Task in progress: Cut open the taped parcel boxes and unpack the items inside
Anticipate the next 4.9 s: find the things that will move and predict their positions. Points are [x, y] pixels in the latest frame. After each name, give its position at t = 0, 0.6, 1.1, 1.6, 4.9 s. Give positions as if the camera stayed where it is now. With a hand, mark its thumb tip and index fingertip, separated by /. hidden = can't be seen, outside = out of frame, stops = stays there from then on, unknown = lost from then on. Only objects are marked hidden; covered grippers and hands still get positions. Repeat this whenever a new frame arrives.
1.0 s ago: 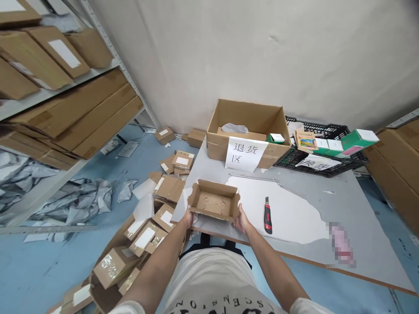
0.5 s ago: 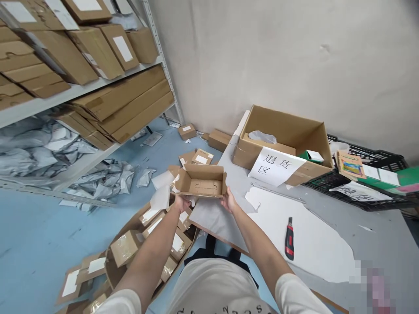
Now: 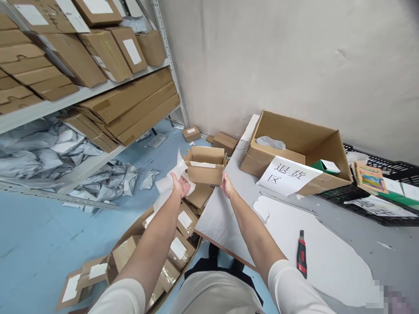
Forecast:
open empty cardboard box: [206, 166] [189, 165] stops
taped brown parcel box: [124, 254] [124, 254] [124, 254] [124, 254] [197, 225]
white foam wrapping sheet: [172, 180] [184, 205] stops
left hand: [172, 174]/[189, 174] [184, 178]/[195, 182] unknown
right hand: [225, 172]/[221, 170] [227, 187]/[230, 182] [228, 227]/[227, 224] [212, 268]/[211, 256] [210, 258]/[202, 236]

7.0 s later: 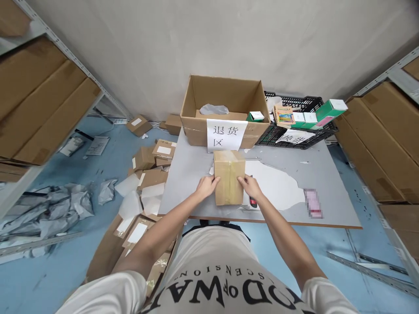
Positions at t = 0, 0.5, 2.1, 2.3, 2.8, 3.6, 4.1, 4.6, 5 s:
taped brown parcel box: [229, 177] [227, 181] [227, 179] [227, 179] [222, 173] [221, 176] [222, 178] [223, 186] [223, 178]
left hand: [219, 179]/[217, 184] [219, 172]/[214, 183] [229, 147]/[228, 159] [228, 148]/[226, 164] [199, 147]/[212, 164] [189, 178]/[203, 175] [198, 177]/[206, 176] [197, 165]/[208, 177] [195, 167]/[208, 173]
right hand: [238, 179]/[237, 180] [231, 173]/[236, 180] [256, 201]/[236, 196] [256, 198]/[237, 194] [257, 166]/[239, 177] [248, 185]/[242, 179] [251, 179]/[237, 179] [251, 166]/[238, 181] [252, 167]/[240, 175]

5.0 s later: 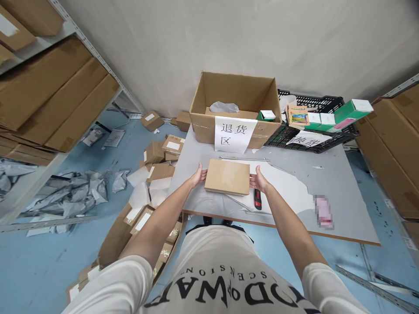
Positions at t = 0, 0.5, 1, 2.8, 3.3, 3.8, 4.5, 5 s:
taped brown parcel box: [228, 177] [227, 177] [228, 176] [229, 177] [234, 183] [234, 183] [233, 178] [233, 177]
red and black utility knife: [257, 196] [257, 196] [257, 196] [257, 196] [258, 194] [259, 193] [263, 186] [266, 187]
left hand: [201, 164]/[213, 171] [198, 178]/[207, 176] [202, 177]/[211, 176] [214, 169]/[208, 162] [353, 291]/[356, 275] [260, 185]/[261, 167] [222, 192]/[221, 163] [222, 193]/[221, 163]
right hand: [259, 167]/[246, 175] [255, 186]/[251, 181] [255, 185]/[246, 179] [259, 189]/[263, 185] unknown

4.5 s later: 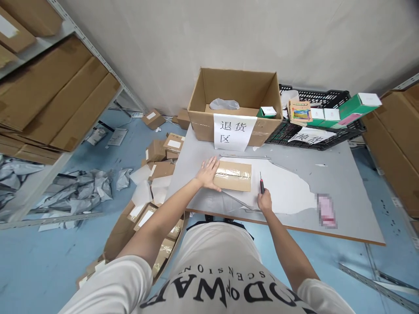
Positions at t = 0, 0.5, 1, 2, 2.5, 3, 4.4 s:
red and black utility knife: [262, 185] [261, 188] [261, 188] [262, 186] [264, 191] [263, 186] [264, 194]

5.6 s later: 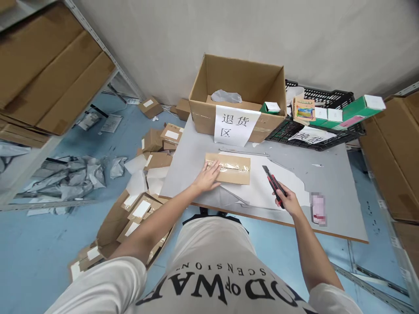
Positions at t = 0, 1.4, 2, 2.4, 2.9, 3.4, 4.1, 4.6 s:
red and black utility knife: [274, 184] [222, 163] [255, 169] [263, 172] [268, 176] [277, 178] [255, 182] [254, 169]
left hand: [221, 185]/[222, 166] [219, 187]/[221, 174] [219, 187]/[221, 173] [220, 188]/[221, 174] [219, 189]/[222, 175] [221, 188]/[222, 174] [201, 147]/[211, 151] [194, 155]/[205, 156]
right hand: [276, 190]/[274, 181] [227, 166]/[222, 163] [261, 172]/[255, 168] [270, 176]/[262, 170] [277, 180]/[270, 174] [281, 186]/[282, 175] [256, 183]/[254, 182] [255, 167]/[254, 170]

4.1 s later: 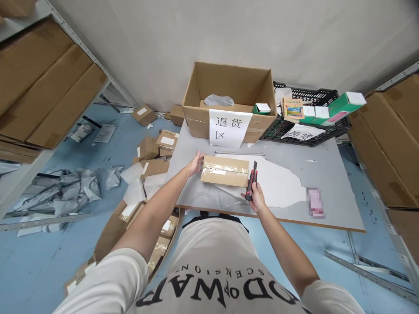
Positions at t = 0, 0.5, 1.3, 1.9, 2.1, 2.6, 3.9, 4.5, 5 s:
red and black utility knife: [252, 181] [251, 168] [242, 151] [241, 176] [238, 174] [238, 158] [256, 155] [257, 176] [258, 175]
left hand: [197, 150]/[207, 154] [190, 158]/[201, 159] [187, 177]/[199, 176] unknown
right hand: [253, 181]/[251, 181] [251, 167]/[250, 169] [242, 150]/[242, 152] [242, 177]/[240, 176] [239, 175]/[237, 175] [238, 158]/[237, 159] [256, 157]/[255, 157] [258, 177]/[256, 179] [259, 174]/[258, 177]

